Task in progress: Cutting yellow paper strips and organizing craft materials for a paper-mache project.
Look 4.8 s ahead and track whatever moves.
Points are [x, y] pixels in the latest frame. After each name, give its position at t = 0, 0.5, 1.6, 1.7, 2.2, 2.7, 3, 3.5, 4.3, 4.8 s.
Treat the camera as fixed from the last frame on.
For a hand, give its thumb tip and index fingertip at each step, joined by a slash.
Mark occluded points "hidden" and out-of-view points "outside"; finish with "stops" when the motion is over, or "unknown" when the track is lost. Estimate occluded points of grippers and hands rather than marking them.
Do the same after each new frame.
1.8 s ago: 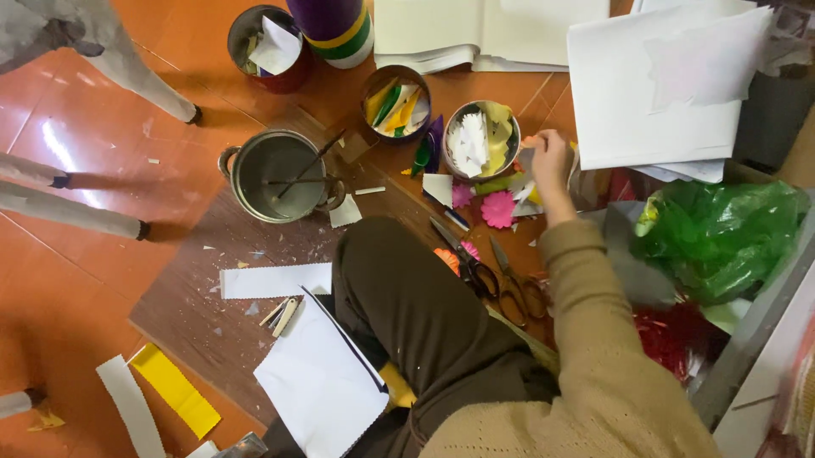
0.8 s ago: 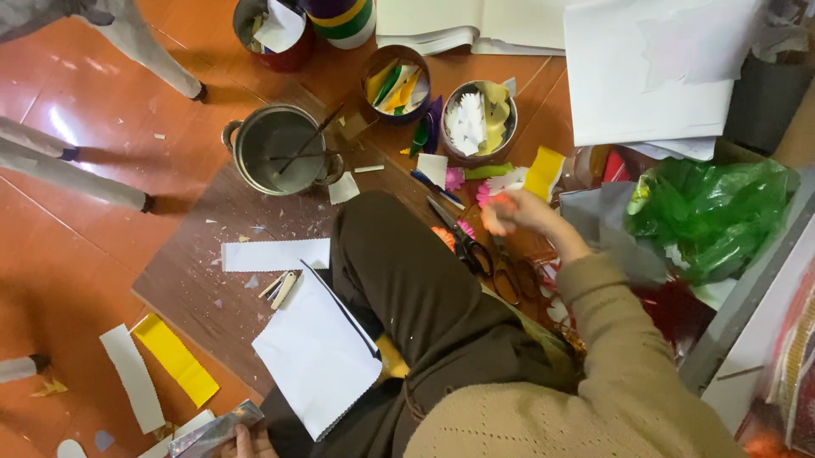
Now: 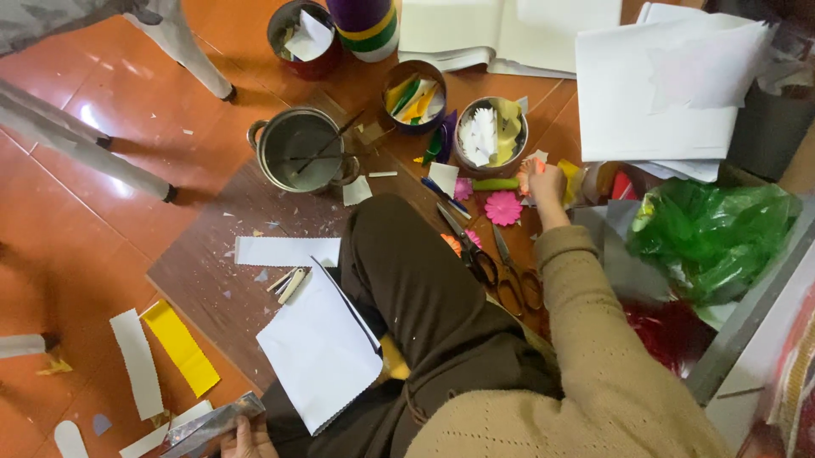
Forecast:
orange paper flower: [531, 174] [499, 137] [508, 197] stops
shiny silver foil strip: [214, 425] [214, 423] [216, 421] [216, 421] [228, 394] [233, 404] [224, 425] [272, 444] outside outside
yellow-handled scissors: [513, 276] [513, 276] [513, 276] [513, 276] [495, 256] [498, 277] [514, 285] [299, 420] [311, 429] [309, 425]
white paper flower cutout: [535, 160] [491, 114] [483, 120] [483, 120] hidden hidden hidden hidden hidden hidden
left hand: [238, 416]/[218, 406] [243, 412]/[228, 403] [240, 413]/[233, 407] [241, 414]/[229, 406] [261, 391]/[253, 385] [266, 397]/[265, 386] [258, 413]/[255, 408] [306, 423]/[306, 433] outside outside
right hand: [532, 163]/[533, 178] [504, 139]/[502, 142] [506, 194]/[522, 178] [501, 199]/[506, 193] [484, 264]/[479, 239] [510, 294]/[507, 276] [503, 292]/[514, 277] [308, 431]/[295, 380] [320, 441]/[302, 397] [318, 439]/[303, 396]

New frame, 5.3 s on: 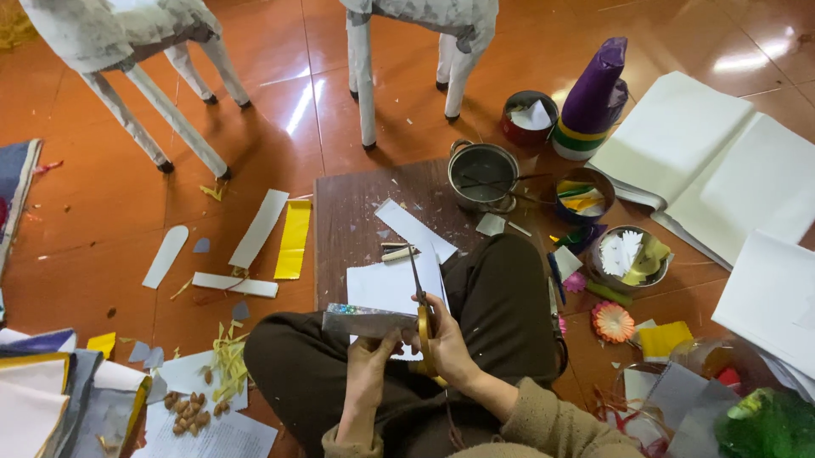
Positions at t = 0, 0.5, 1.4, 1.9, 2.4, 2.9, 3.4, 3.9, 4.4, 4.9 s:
shiny silver foil strip: [369, 323] [293, 299] [335, 303] [337, 300] [342, 308] [366, 317] [352, 316] [349, 314] [346, 291] [348, 287]
yellow-handled scissors: [422, 310] [399, 346] [398, 354] [402, 350] [392, 352] [403, 342] [401, 332] [403, 335] [399, 336] [399, 345]
left hand: [395, 329]/[396, 333] [327, 293]/[329, 300] [356, 310]/[359, 312] [359, 304]/[360, 308] [362, 305]/[361, 305] [387, 308]/[382, 315] [379, 300]/[366, 297] [381, 298]/[375, 298] [381, 302]/[376, 302] [371, 306]/[369, 309]
right hand: [403, 334]/[414, 301] [396, 365]/[384, 348] [394, 368]/[389, 361] [398, 363]/[395, 358] [385, 365]/[379, 359] [386, 348]/[385, 348] [389, 353]/[383, 348] [394, 356]/[386, 344] [388, 357]/[378, 342] [391, 364]/[382, 356]

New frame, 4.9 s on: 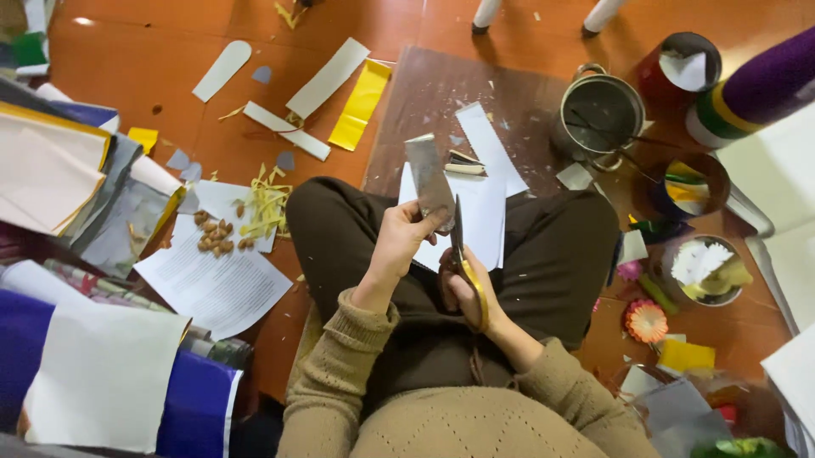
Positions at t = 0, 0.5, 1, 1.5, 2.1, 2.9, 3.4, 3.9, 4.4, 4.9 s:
shiny silver foil strip: [430, 182] [444, 188] [443, 198] [432, 205] [431, 211] [422, 219] [340, 229] [257, 268] [277, 262] [227, 271]
yellow-handled scissors: [463, 262] [458, 264] [455, 267] [452, 267] [453, 264] [444, 268] [375, 266] [295, 278] [297, 277] [292, 263]
left hand: [448, 211]/[442, 213] [441, 214]/[435, 219] [432, 224]/[427, 229] [427, 213]/[422, 216] [435, 207]/[424, 199] [411, 193]/[414, 207] [320, 212]/[328, 229] [227, 256]/[244, 253] [246, 242]/[249, 248] [235, 245]/[231, 236]
right hand: [443, 275]/[436, 264] [440, 278]/[433, 268] [440, 280]/[434, 272] [432, 280]/[428, 273] [434, 275]/[429, 267] [426, 274]/[423, 271] [360, 284]/[355, 278] [285, 300]/[281, 294] [272, 282]/[260, 267] [280, 279]/[281, 269]

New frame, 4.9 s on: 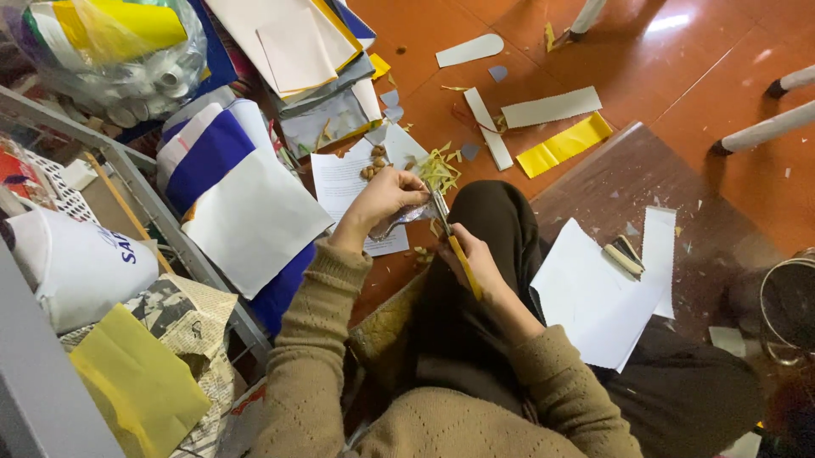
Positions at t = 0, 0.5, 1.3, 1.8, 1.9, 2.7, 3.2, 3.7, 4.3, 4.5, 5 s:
shiny silver foil strip: [407, 214] [415, 186] [480, 229] [474, 231] [469, 228] [494, 232] [487, 221] stops
yellow-handled scissors: [453, 242] [447, 216] [521, 253] [500, 272] [496, 272] [522, 269] [512, 264] [517, 262] [508, 263] [505, 263] [501, 265]
left hand: [429, 199]/[430, 190] [433, 167]/[427, 162] [497, 218]/[488, 217] [482, 217]/[479, 208] [477, 218]/[475, 207] [454, 194]/[454, 205] [476, 194]/[486, 193] [448, 183]/[459, 207] [501, 220]/[496, 221] [499, 219]/[494, 219] [495, 215]/[492, 219]
right hand: [437, 248]/[441, 240] [439, 222]/[440, 219] [492, 252]/[498, 233] [481, 268]/[485, 253] [478, 267]/[482, 255] [507, 266]/[507, 265] [493, 258]/[495, 250] [497, 260]/[495, 261] [490, 261]/[488, 260] [487, 260]/[487, 259] [482, 278]/[481, 266]

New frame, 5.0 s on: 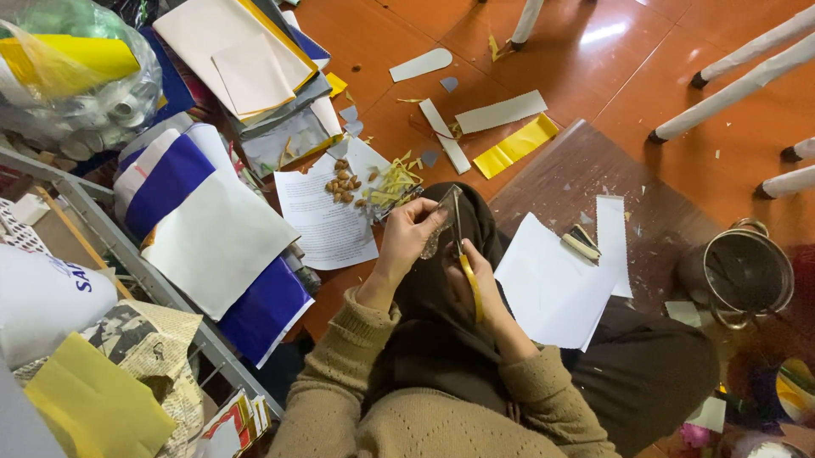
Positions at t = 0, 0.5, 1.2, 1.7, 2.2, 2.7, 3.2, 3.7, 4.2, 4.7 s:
shiny silver foil strip: [441, 220] [430, 230] [415, 219] [418, 221] [423, 224] [423, 223] [429, 231] [426, 229] [426, 229] [428, 221]
yellow-handled scissors: [463, 258] [458, 260] [443, 256] stops
left hand: [449, 209]/[447, 213] [440, 220]/[440, 221] [420, 206]/[421, 208] [424, 212]/[424, 216] [427, 219]/[428, 220] [426, 215]/[428, 218] [435, 225]/[434, 226] [431, 218]/[432, 224] stops
right hand: [447, 273]/[444, 261] [441, 272]/[435, 258] [425, 268]/[421, 257] [425, 265]/[424, 253] [430, 265]/[430, 259] [427, 265]/[424, 259] [430, 269]/[428, 261] [431, 268]/[427, 259] [436, 266]/[433, 261] [428, 266]/[427, 257]

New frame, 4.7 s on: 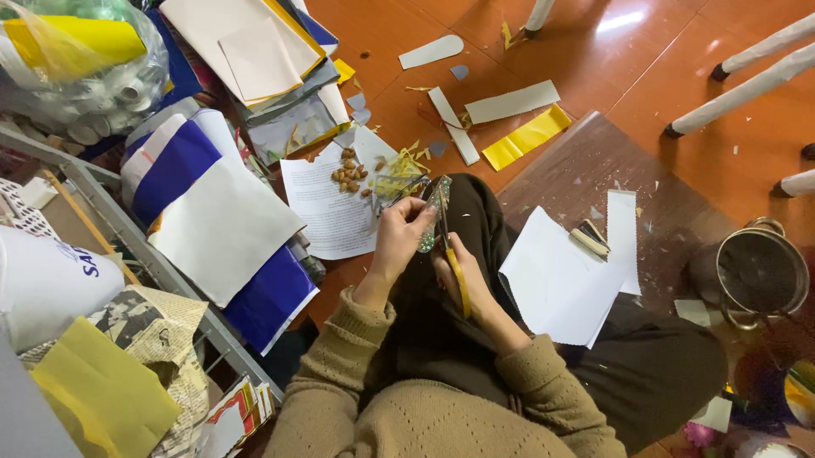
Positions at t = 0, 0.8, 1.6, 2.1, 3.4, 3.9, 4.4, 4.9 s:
shiny silver foil strip: [434, 212] [431, 208] [436, 213] [440, 211] [442, 212] [423, 180] [431, 182] [424, 174]
left hand: [435, 208]/[434, 212] [433, 207]/[433, 209] [434, 214]/[429, 216] [440, 212]/[439, 218] [442, 219]/[436, 213] [422, 209]/[415, 214] [429, 211]/[426, 216] [423, 200]/[418, 207]

